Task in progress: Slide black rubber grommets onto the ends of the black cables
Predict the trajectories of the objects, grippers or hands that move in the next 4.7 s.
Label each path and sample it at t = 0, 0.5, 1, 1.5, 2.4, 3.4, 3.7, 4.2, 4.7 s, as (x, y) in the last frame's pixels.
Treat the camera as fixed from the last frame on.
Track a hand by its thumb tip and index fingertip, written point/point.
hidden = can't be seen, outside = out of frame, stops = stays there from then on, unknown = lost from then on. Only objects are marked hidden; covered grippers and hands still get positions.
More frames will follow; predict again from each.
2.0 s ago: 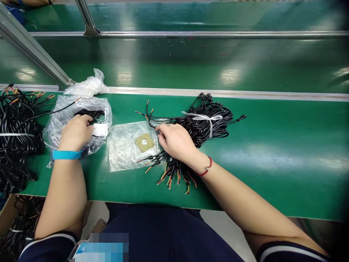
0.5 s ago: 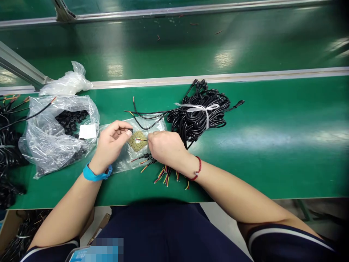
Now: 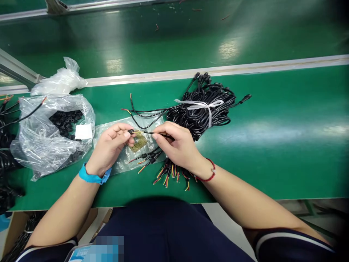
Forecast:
black rubber grommet: (131, 132) (129, 131) (130, 132) (132, 133) (132, 134) (135, 136) stops
black cable with stripped wire ends: (152, 133) (150, 135) (150, 140) (150, 142) (151, 142) (153, 144) (155, 140) (155, 136) (156, 135)
left hand: (132, 133)/(133, 130) (131, 133)/(132, 129) (131, 134)/(132, 128) (131, 134)/(134, 129) (132, 136)/(134, 129) (135, 138)/(138, 132) stops
right hand: (156, 135)/(154, 138) (155, 137)/(152, 142) (155, 139)/(151, 145) (155, 141)/(154, 147) (157, 143)/(153, 149) (157, 144)/(156, 152) (159, 141)/(157, 148) (159, 138)/(159, 145) (161, 138)/(151, 126)

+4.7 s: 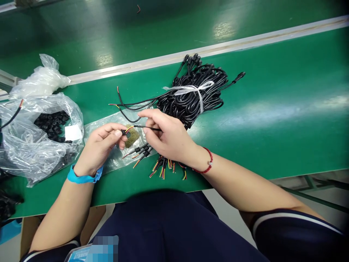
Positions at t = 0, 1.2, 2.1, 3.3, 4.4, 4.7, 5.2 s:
black rubber grommet: (123, 132) (122, 134) (119, 131) (135, 138) (138, 139) stops
black cable with stripped wire ends: (143, 127) (136, 131) (140, 129) (142, 137) stops
left hand: (123, 132)/(127, 129) (122, 133)/(125, 130) (121, 135)/(120, 128) (135, 143)/(134, 137) (138, 144)/(138, 138) (140, 141)/(140, 137) (138, 144)/(137, 142)
right hand: (149, 129)/(137, 118) (130, 130)/(130, 132) (146, 132)/(146, 134) (145, 139)/(147, 145) (144, 138)/(144, 143) stops

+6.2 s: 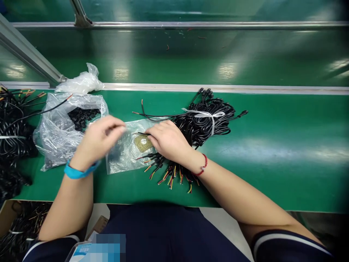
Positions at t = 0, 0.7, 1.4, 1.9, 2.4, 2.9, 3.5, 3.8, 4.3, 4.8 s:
black rubber grommet: hidden hidden (138, 128) (143, 134) (142, 133) (149, 138) (155, 140) (154, 139) (155, 140) (157, 138)
black cable with stripped wire ends: (149, 135) (155, 142) (158, 138) (164, 130) (161, 133) (158, 138) (161, 138) stops
left hand: (123, 129)/(124, 129) (94, 119)/(90, 120) (140, 131)/(142, 126) (145, 135)/(144, 131) (144, 137)/(144, 131) (149, 132)/(148, 137) (153, 144)/(155, 139) (153, 143)/(154, 139) (156, 142)/(154, 138) (157, 142)/(157, 138)
right hand: (148, 136)/(148, 135) (160, 143)/(157, 145) (158, 136)/(157, 139) (166, 131)/(165, 135) (163, 134)/(161, 137) (162, 139)/(157, 139) (165, 137)/(163, 144) (164, 138)/(164, 144) (162, 139)/(162, 144) (160, 139)/(159, 144)

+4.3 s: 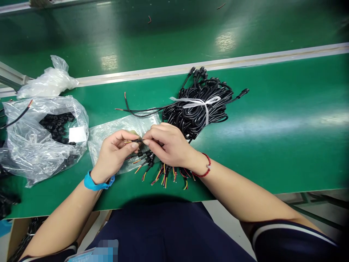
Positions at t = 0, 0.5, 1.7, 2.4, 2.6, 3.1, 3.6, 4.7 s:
left hand: (139, 144)/(137, 139) (141, 143)/(141, 139) (140, 146)/(138, 143) (137, 139)/(134, 134) (139, 140)/(135, 136) (143, 142)/(141, 138) (139, 143)/(135, 145) (136, 156)/(140, 153)
right hand: (145, 140)/(146, 145) (144, 140)/(145, 145) (147, 138)/(147, 145) (146, 135)/(142, 136) (146, 136)/(143, 140) (145, 137)/(145, 143) (145, 138)/(145, 139) (147, 113)/(146, 116)

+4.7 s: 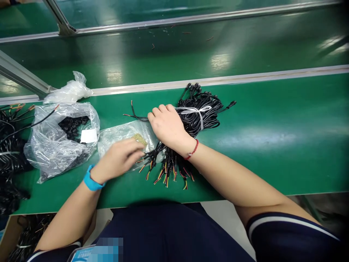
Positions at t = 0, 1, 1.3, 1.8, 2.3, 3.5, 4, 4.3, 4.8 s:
black rubber grommet: hidden hidden hidden (99, 122) (108, 125) (127, 132) (130, 134) (136, 138) (138, 139)
black cable with stripped wire ends: (146, 120) (138, 136) (148, 141) (147, 137) (146, 138) (146, 131) (146, 134) (145, 136) (146, 139)
left hand: (143, 153)/(145, 151) (87, 127)/(87, 124) (81, 124)/(77, 114) (100, 124)/(104, 119) (108, 126)/(109, 120) (130, 132)/(127, 129) (133, 136)/(131, 131) (137, 134)/(137, 139) (140, 143)/(138, 139)
right hand: (152, 118)/(150, 121) (141, 136)/(138, 136) (153, 141)/(144, 140) (148, 138)/(143, 137) (150, 137)/(149, 141) (150, 131)/(146, 134) (149, 135)/(145, 137) (147, 136)/(144, 138) (150, 140)/(151, 146)

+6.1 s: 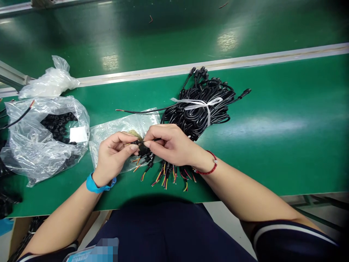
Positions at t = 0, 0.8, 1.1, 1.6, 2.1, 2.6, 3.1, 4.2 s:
black cable with stripped wire ends: (136, 112) (136, 112) (136, 112) (136, 112) (136, 112) (136, 112) (129, 113) (140, 135)
left hand: (137, 147)/(136, 141) (137, 142)/(135, 133) (137, 144)/(136, 139) (137, 142)/(137, 137) (140, 143)/(140, 140) (142, 155)/(143, 158) (56, 118)/(60, 116) (81, 123)/(81, 125)
right hand: (148, 142)/(151, 150) (144, 139)/(141, 141) (145, 139)/(144, 145) (143, 138)/(140, 141) (145, 139)/(143, 145) (152, 148)/(150, 153) (132, 116)/(133, 117) (144, 134)/(145, 136)

